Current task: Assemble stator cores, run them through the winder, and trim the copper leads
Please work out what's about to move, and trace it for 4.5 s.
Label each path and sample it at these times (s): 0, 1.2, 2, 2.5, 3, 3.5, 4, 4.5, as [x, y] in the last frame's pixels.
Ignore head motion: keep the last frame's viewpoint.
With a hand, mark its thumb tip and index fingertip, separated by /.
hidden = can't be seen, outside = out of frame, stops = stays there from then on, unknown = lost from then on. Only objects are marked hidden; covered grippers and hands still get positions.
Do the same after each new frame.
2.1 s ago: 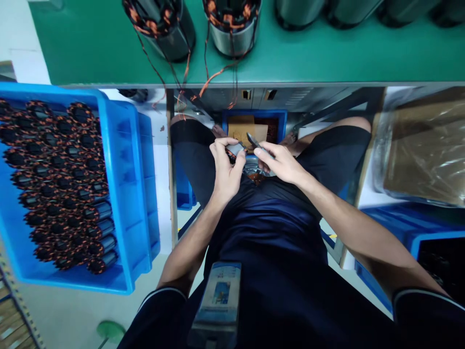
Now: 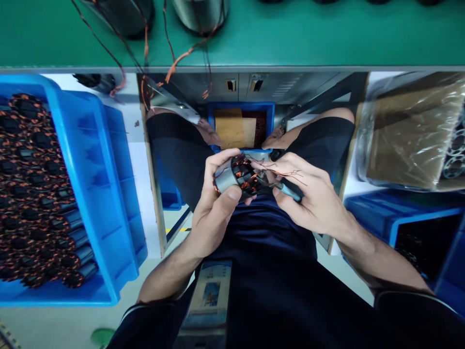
copper-wound stator core: [234, 176] [233, 172] [228, 173] [230, 167] [234, 175] [231, 182] stops
blue-handled wire cutters: [282, 186] [274, 183] [274, 182] [266, 163] [274, 177] [267, 179] [269, 186] [268, 190]
left hand: [237, 183]/[238, 155] [240, 178]/[235, 151] [232, 183]/[226, 158] [230, 163]/[226, 156] [242, 190]/[232, 162] [220, 162]/[222, 172] [216, 168]/[221, 179] [213, 174]/[215, 181]
right hand: [276, 190]/[251, 167] [267, 183]/[246, 169] [271, 181]/[243, 157] [262, 165]/[245, 151] [270, 176]/[244, 148] [267, 182]/[241, 151] [271, 189]/[240, 156] [268, 194]/[238, 160]

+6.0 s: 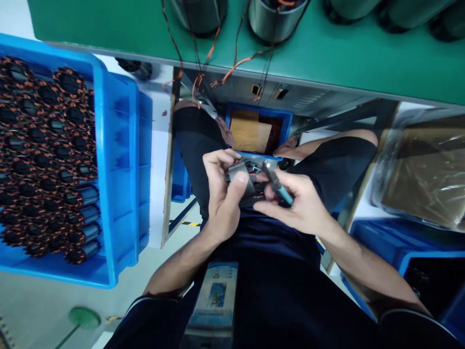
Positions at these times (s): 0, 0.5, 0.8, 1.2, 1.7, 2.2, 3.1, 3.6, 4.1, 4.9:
copper-wound stator core: [243, 181] [208, 225] [29, 236] [96, 210] [83, 200] [73, 194] hidden hidden hidden hidden
copper-wound stator core: [198, 13] [198, 13] [198, 13] [198, 13] [198, 13] [198, 13] [259, 188] [253, 172] [248, 165] [250, 173]
blue-handled wire cutters: [277, 183] [257, 235] [266, 199] [265, 191] [256, 196] [253, 201] [354, 190] [333, 163] [290, 199] [291, 199]
left hand: [244, 173]/[233, 163] [241, 252]/[207, 197] [76, 228]/[29, 218] [109, 216]/[109, 196] [102, 210]/[92, 193] [225, 17]/outside [272, 213]/[266, 187] [257, 180]/[236, 179] [262, 184]/[236, 181] [267, 191]/[247, 191]
right hand: [250, 202]/[253, 186] [239, 229]/[235, 226] [252, 201]/[237, 195] [246, 201]/[247, 189] [239, 205]/[237, 190] [236, 208]/[234, 197] [276, 183]/[281, 192] [292, 182]/[291, 159] [282, 203]/[267, 189] [272, 199]/[265, 191]

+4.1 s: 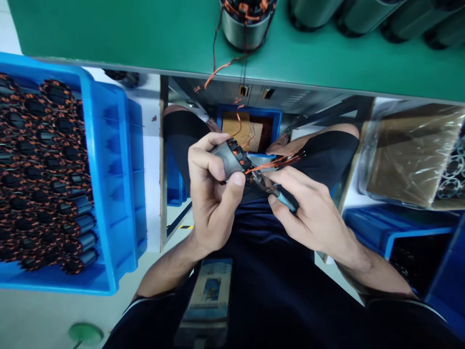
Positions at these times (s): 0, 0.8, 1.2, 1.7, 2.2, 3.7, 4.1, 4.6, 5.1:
copper-wound stator core: [232, 161] [236, 169] [230, 147] [230, 151] [250, 179] [240, 169] [236, 172] [239, 175] [241, 174]
blue-handled wire cutters: [276, 191] [276, 191] [254, 156] [248, 139] [280, 191] [279, 187] [273, 180] [277, 184] [272, 179]
left hand: [245, 177]/[223, 177] [251, 184]/[234, 185] [239, 148]/[226, 152] [241, 161]/[232, 150] [244, 182]/[254, 157] [250, 174]/[246, 156] [232, 165]/[237, 155] [238, 169]/[242, 157] [242, 167]/[238, 160]
right hand: [269, 195]/[255, 184] [259, 192]/[253, 185] [243, 153]/[249, 168] [235, 151]/[234, 153] [257, 199]/[259, 194] [269, 183]/[252, 169] [270, 180]/[249, 155] [272, 182]/[250, 157] [264, 177]/[249, 168]

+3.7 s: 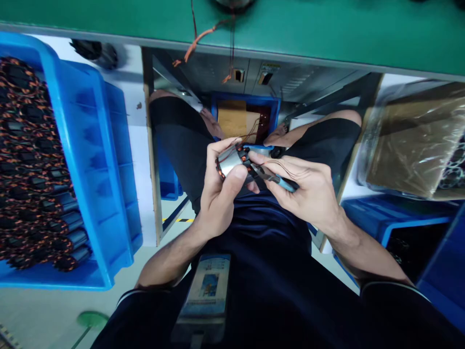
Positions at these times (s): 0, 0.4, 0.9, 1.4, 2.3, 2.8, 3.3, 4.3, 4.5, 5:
copper-wound stator core: [233, 161] [227, 164] [231, 167] [233, 165] [247, 175] [244, 179] [227, 175] [24, 252] [80, 224] [76, 208]
blue-handled wire cutters: [276, 179] [270, 172] [274, 177] [269, 171] [273, 177] [272, 180] [277, 155] [236, 196] [237, 195] [230, 202]
left hand: [244, 165]/[239, 145] [222, 155]/[229, 144] [229, 160]/[234, 146] [234, 158]/[231, 150] [233, 167]/[236, 168] [228, 160]/[232, 173] [225, 167]/[218, 158] [57, 245]/[22, 234] [95, 226]/[78, 211] [90, 214]/[74, 198]
right hand: [265, 176]/[246, 160] [266, 173]/[243, 144] [269, 174]/[244, 146] [260, 169]/[243, 160] [272, 176]/[243, 147] [272, 180]/[241, 147] [248, 179]/[241, 163] [220, 208]/[213, 197] [222, 211]/[219, 198] [214, 215]/[212, 201]

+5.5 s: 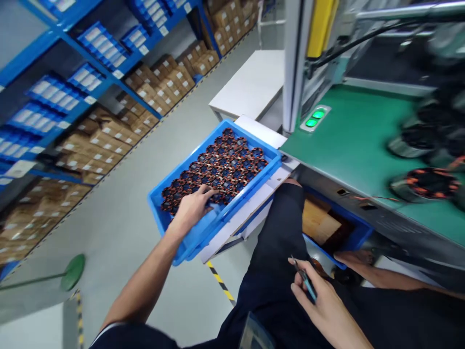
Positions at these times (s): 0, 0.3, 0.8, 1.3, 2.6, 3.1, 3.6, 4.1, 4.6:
copper-wound stator core: [425, 185] [425, 185] [413, 213] [379, 272] [373, 250] [373, 253] [344, 233] [324, 228] [363, 251]
blue-handled wire cutters: [304, 279] [306, 274] [369, 295] outside [400, 310] [401, 309] [360, 258] [341, 246] [405, 267]
left hand: [212, 203]/[217, 192] [353, 210]/[351, 159] [426, 236]/[439, 198] [388, 301]/[416, 277] [379, 270]/[362, 261] [386, 278]/[368, 269] [357, 242]/[336, 237] [332, 222]/[316, 223] [375, 282]/[358, 229]
right hand: [293, 282]/[289, 263] [308, 293]/[296, 265] [366, 299]/[350, 274] [431, 271]/[424, 277] [390, 314]/[379, 278] [390, 311]/[378, 285] [353, 252]/[339, 254] [338, 232]/[326, 240] [374, 269]/[362, 265]

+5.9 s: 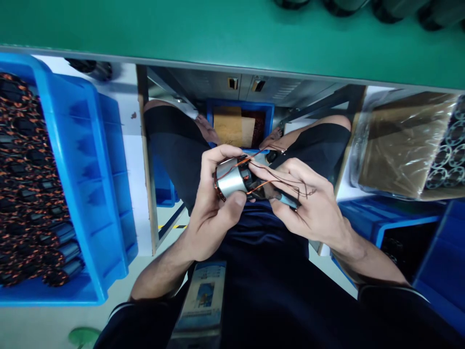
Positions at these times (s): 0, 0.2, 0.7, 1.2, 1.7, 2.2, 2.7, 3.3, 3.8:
copper-wound stator core: [234, 177] [235, 174] [232, 173] [240, 187] [244, 183] [232, 168] [229, 171] [226, 173] outside
blue-handled wire cutters: [280, 197] [280, 191] [275, 169] [280, 181] [273, 183] [259, 158] [271, 179] [270, 162] hidden
left hand: [246, 197]/[242, 155] [245, 189]/[239, 150] [247, 192]/[232, 149] [262, 210]/[247, 169] [235, 163]/[236, 169] [222, 149]/[228, 154] [227, 165]/[230, 154] [225, 168]/[227, 155] [27, 259]/outside
right hand: [275, 191]/[244, 168] [270, 186]/[247, 168] [271, 175]/[251, 143] [275, 182]/[251, 153] [271, 179]/[247, 154] [260, 164]/[238, 143] [271, 179]/[239, 146] [259, 169]/[243, 148] unknown

